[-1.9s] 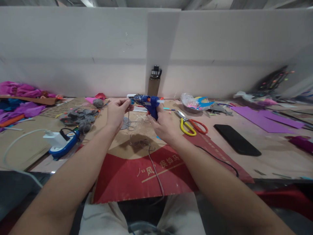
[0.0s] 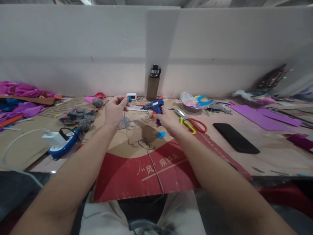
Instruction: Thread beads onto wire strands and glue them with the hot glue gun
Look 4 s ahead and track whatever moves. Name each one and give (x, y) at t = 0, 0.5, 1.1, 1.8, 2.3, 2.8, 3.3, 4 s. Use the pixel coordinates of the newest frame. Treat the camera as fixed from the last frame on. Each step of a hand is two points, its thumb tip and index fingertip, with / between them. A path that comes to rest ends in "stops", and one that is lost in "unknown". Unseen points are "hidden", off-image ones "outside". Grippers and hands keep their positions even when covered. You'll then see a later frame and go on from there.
small blue bead piece on grey strand: (129, 99) (139, 104) (144, 107) (146, 108) (145, 110) (145, 111) (147, 112) (147, 114)
left hand: (128, 98)/(128, 99) (137, 106)/(139, 105) (144, 106)/(143, 107) (145, 107)/(146, 107) (146, 108)/(144, 110) (146, 108)/(144, 110) (144, 106)/(148, 111) (146, 113)/(149, 113)
right hand: (154, 116)/(154, 112) (145, 109)/(150, 107) (149, 106)/(150, 111) (149, 107)/(150, 112) (148, 108)/(150, 114) (148, 108)/(149, 113) (151, 108)/(151, 112) (149, 111)/(150, 114)

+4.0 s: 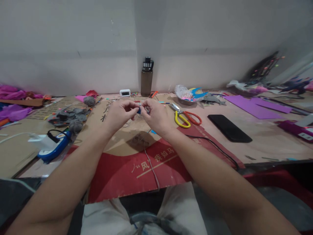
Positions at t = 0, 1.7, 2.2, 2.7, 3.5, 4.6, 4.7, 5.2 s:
blue hot glue gun: hidden (152, 113) (152, 100) (141, 97) (139, 99) stops
small blue bead piece on grey strand: (139, 110) (114, 96) (119, 100) stops
left hand: (138, 109)/(141, 110) (111, 94)/(110, 96) (118, 98)/(117, 100) stops
right hand: (141, 107)/(142, 110) (155, 118)/(159, 118) (153, 111)/(152, 107) (141, 110)/(139, 104) (140, 112)/(139, 109) stops

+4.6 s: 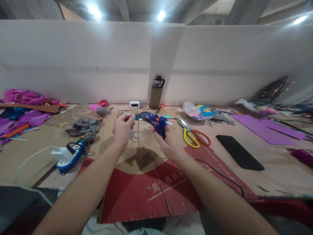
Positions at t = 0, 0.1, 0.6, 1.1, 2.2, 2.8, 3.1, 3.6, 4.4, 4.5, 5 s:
blue hot glue gun: (156, 121) (157, 121) (156, 121) (156, 122) (166, 119) (173, 132) stops
small blue bead piece on grey strand: (137, 117) (137, 117) (137, 117) (136, 116) (134, 115) (142, 120) (141, 119) (145, 119) (144, 120) (145, 121) (146, 122)
left hand: (136, 116)/(135, 117) (135, 116)/(134, 117) (136, 115)/(135, 117) (135, 114)/(134, 116) (133, 114)/(132, 114) (140, 121)/(142, 119) (139, 118)/(140, 118) (144, 118)/(144, 117) (144, 119)/(144, 119) (144, 120)/(145, 119) (146, 123)/(148, 120)
right hand: (156, 132)/(155, 130) (155, 132)/(154, 130) (155, 133)/(154, 130) (156, 133)/(154, 130) (165, 127)/(167, 127) (146, 122)/(151, 119) (144, 120)/(145, 120) (149, 118)/(149, 120) (147, 120)/(149, 125) (148, 119)/(149, 124) (151, 118)/(151, 125)

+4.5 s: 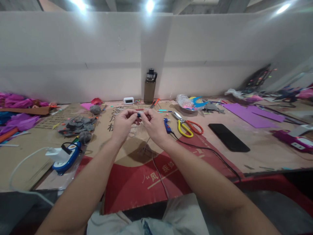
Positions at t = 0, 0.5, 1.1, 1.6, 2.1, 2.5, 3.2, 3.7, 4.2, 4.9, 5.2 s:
left hand: (138, 114)/(139, 114) (140, 118)/(142, 114) (140, 114)/(141, 115) (139, 114)/(140, 115) (139, 114)/(139, 117) (141, 115)/(142, 117) (139, 113)/(139, 115) (139, 113)/(139, 116) (137, 112)/(140, 115) (135, 111)/(136, 118) (142, 116)/(142, 121)
right hand: (142, 113)/(143, 119) (144, 112)/(145, 119) (142, 114)/(143, 119) (141, 115)/(143, 121) (142, 114)/(143, 120) (143, 115)/(145, 121) (143, 116)/(143, 120) (141, 116)/(144, 121) (144, 115)/(145, 117) (142, 118)/(145, 120) (143, 120)/(146, 122)

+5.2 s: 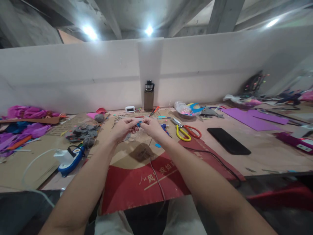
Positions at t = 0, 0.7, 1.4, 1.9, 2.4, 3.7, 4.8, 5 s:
blue hot glue gun: (164, 127) (164, 127) (164, 127) (157, 128) (158, 114) (143, 119) stops
small blue bead piece on grey strand: (139, 124) (134, 120) (126, 116) (121, 115) (124, 116) (129, 117) stops
left hand: (139, 120)/(140, 125) (133, 119)/(134, 123) (126, 116)/(125, 118) (120, 115)/(119, 118) (123, 117)/(122, 119) (128, 117)/(128, 120) stops
right hand: (141, 124)/(143, 126) (140, 123)/(140, 123) (140, 125)/(142, 133) (160, 130)/(163, 128) (158, 123)/(156, 119) (144, 128)/(142, 124) stops

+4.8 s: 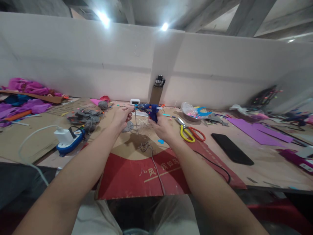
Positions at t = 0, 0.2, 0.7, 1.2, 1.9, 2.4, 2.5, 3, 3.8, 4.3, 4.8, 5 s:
blue hot glue gun: (151, 110) (151, 110) (151, 110) (153, 109) (153, 109) (153, 109) (153, 109) (162, 119) (169, 126) hidden hidden hidden
small blue bead piece on grey strand: (136, 106) (136, 107) (137, 107) (136, 106) (136, 106) (136, 106) (136, 106) (137, 107) (147, 111) (149, 111) stops
left hand: (135, 107)/(134, 110) (136, 107)/(134, 110) (136, 107)/(134, 110) (135, 107)/(134, 110) (135, 106)/(134, 110) (136, 106)/(134, 109) (135, 106)/(134, 109) (136, 107)/(135, 109) (145, 111)/(146, 111) (149, 110)/(148, 114) stops
right hand: (150, 119)/(150, 115) (150, 119)/(149, 113) (150, 119)/(150, 114) (150, 118)/(150, 113) (150, 118)/(150, 113) (150, 119)/(150, 114) (151, 118)/(151, 113) (159, 123)/(161, 123) (147, 116)/(152, 113) (152, 113)/(152, 114) (152, 113)/(154, 116) (153, 112)/(155, 115)

